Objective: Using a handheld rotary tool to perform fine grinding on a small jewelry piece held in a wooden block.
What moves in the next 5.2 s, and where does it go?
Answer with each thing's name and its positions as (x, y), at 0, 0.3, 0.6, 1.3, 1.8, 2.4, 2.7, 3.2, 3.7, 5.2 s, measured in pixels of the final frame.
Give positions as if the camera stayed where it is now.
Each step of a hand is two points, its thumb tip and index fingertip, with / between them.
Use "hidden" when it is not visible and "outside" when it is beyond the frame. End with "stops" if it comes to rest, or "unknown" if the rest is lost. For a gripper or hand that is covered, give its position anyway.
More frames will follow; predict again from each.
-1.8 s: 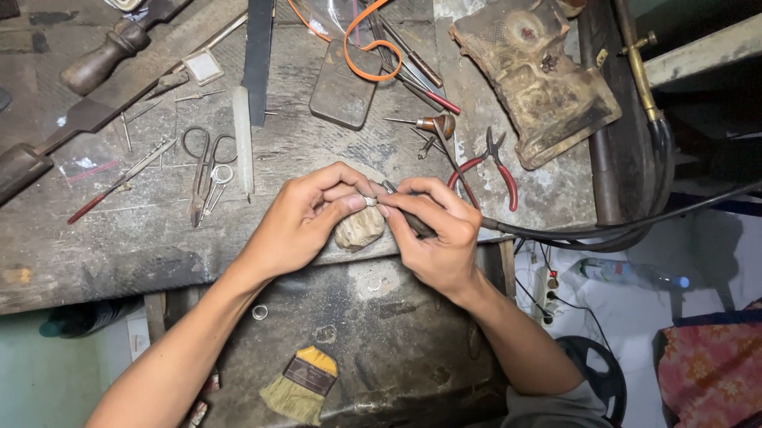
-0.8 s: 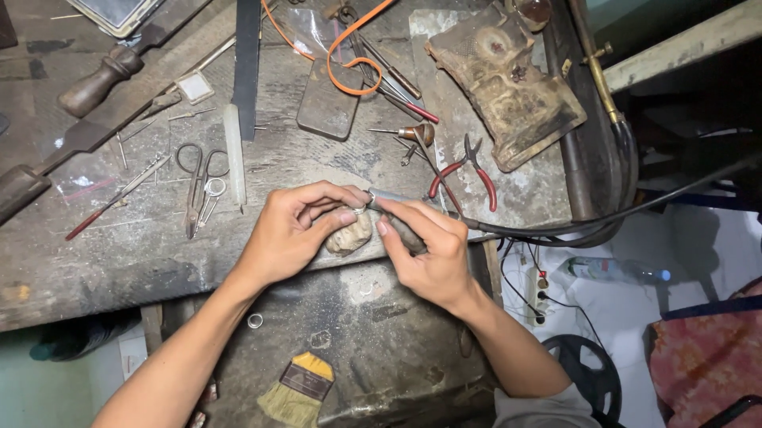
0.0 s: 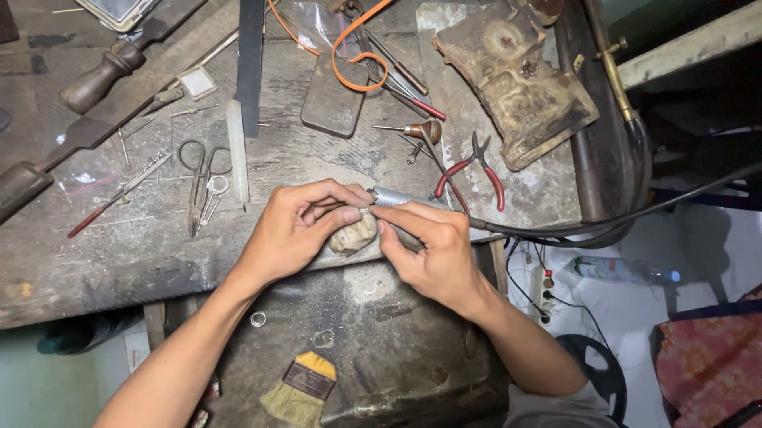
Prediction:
right hand: (382, 219)/(367, 217) (381, 219)/(366, 217) (382, 218)/(367, 217) (380, 217)/(366, 216) (380, 217)/(365, 216) (381, 217)/(366, 216) (380, 218)/(365, 218) (379, 220)/(374, 220) (382, 220)/(380, 220) (381, 219)/(381, 225)

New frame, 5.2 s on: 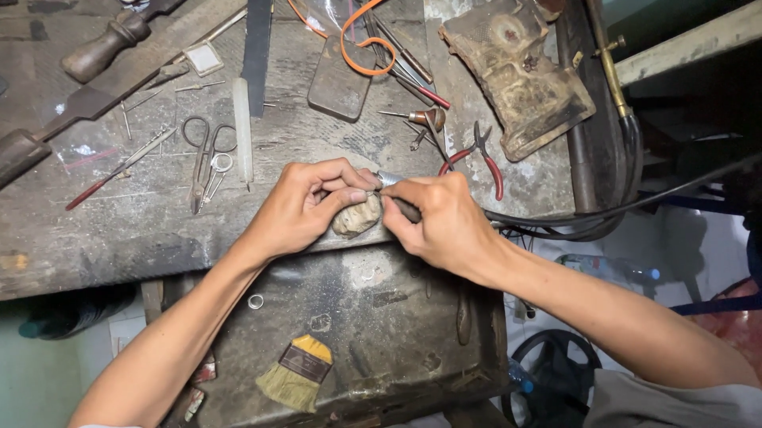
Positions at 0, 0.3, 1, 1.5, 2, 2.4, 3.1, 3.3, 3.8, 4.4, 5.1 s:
wooden-handled pointed graver: (405, 208) (404, 209) (395, 211) (398, 217) (400, 223) (404, 224) (404, 221) (404, 220) (404, 220) (401, 220) (396, 215)
right hand: (386, 201)/(385, 207) (385, 201)/(388, 212) (383, 201)/(389, 208) (381, 208)/(384, 203) (386, 213)/(382, 202) (381, 209)/(370, 203) (384, 203)/(371, 203) (384, 202)/(370, 202) (384, 203)/(370, 203) (381, 204)/(369, 205) (380, 207)/(376, 207)

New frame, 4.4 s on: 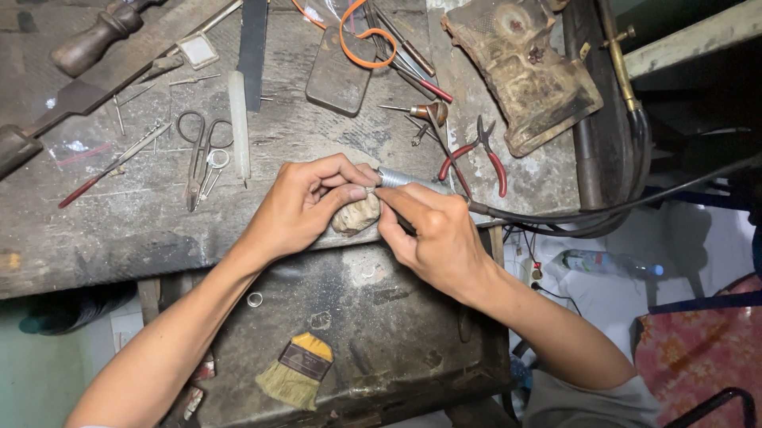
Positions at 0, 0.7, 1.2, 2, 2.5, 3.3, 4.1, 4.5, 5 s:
right hand: (382, 202)/(370, 203) (381, 206)/(377, 205) (378, 206)/(382, 206) (383, 207)/(386, 212) (385, 210)/(392, 219) (384, 195)/(376, 201) (384, 200)/(371, 195) (383, 199)/(371, 198) (384, 202)/(383, 209)

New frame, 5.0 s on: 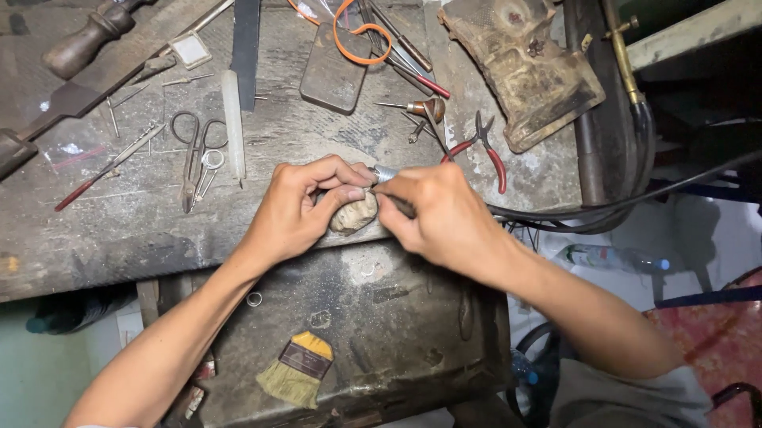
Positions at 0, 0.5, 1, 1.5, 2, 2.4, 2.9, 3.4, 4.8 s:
small silver ring: (368, 189) (367, 191) (368, 190) (365, 181) (386, 217) (385, 219) (380, 213) (349, 169) (344, 160)
wooden-handled pointed graver: (401, 204) (401, 201) (402, 188) (420, 177) (432, 213) (430, 215) (427, 224) (442, 143) (440, 147)
silver rotary tool handpiece: (385, 175) (385, 175) (385, 175) (385, 175) (385, 175) (385, 175) (385, 175) (385, 175) (423, 185)
left hand: (363, 190)/(366, 192) (365, 191)/(368, 193) (364, 190)/(368, 192) (358, 178)/(370, 173) (375, 209)/(398, 204) (377, 211)/(399, 204) (371, 203)/(392, 194) (367, 184)/(368, 149) (338, 168)/(342, 138)
right hand: (381, 201)/(379, 207) (379, 196)/(387, 209) (388, 192)/(397, 198) (386, 186)/(379, 181) (396, 218)/(405, 220) (386, 225)/(401, 224) (378, 222)/(395, 218) (441, 139)/(431, 104) (419, 191)/(422, 165)

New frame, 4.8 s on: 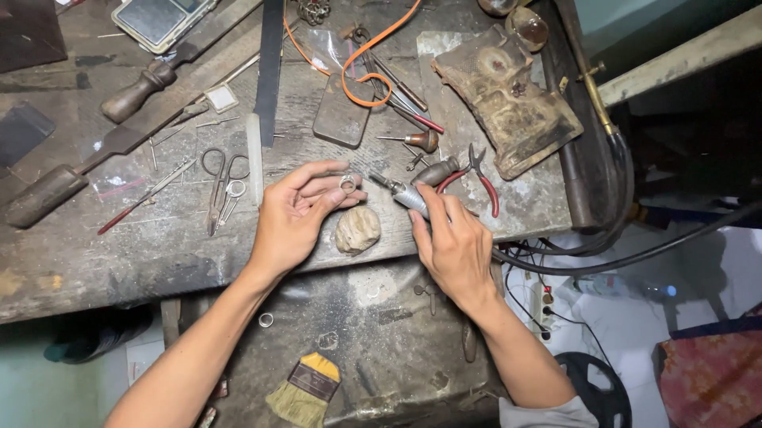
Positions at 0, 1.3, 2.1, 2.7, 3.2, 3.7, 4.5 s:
small silver ring: (348, 184) (350, 191) (354, 186) (348, 187) (356, 189) (372, 199) (372, 196)
silver rotary tool handpiece: (413, 200) (407, 196) (404, 193) (406, 194) (418, 201) (425, 220) (412, 216)
left hand: (343, 191)/(346, 165) (352, 200)/(356, 180) (331, 171)/(358, 161) (344, 188)/(356, 174) (352, 193)/(360, 176) (369, 201)/(378, 186) (368, 196)/(378, 188)
right hand: (415, 212)/(418, 188) (409, 211)/(415, 186) (410, 210)/(414, 184) (410, 211)/(414, 183) (421, 215)/(420, 189) (417, 232)/(420, 209) (406, 226)/(407, 207)

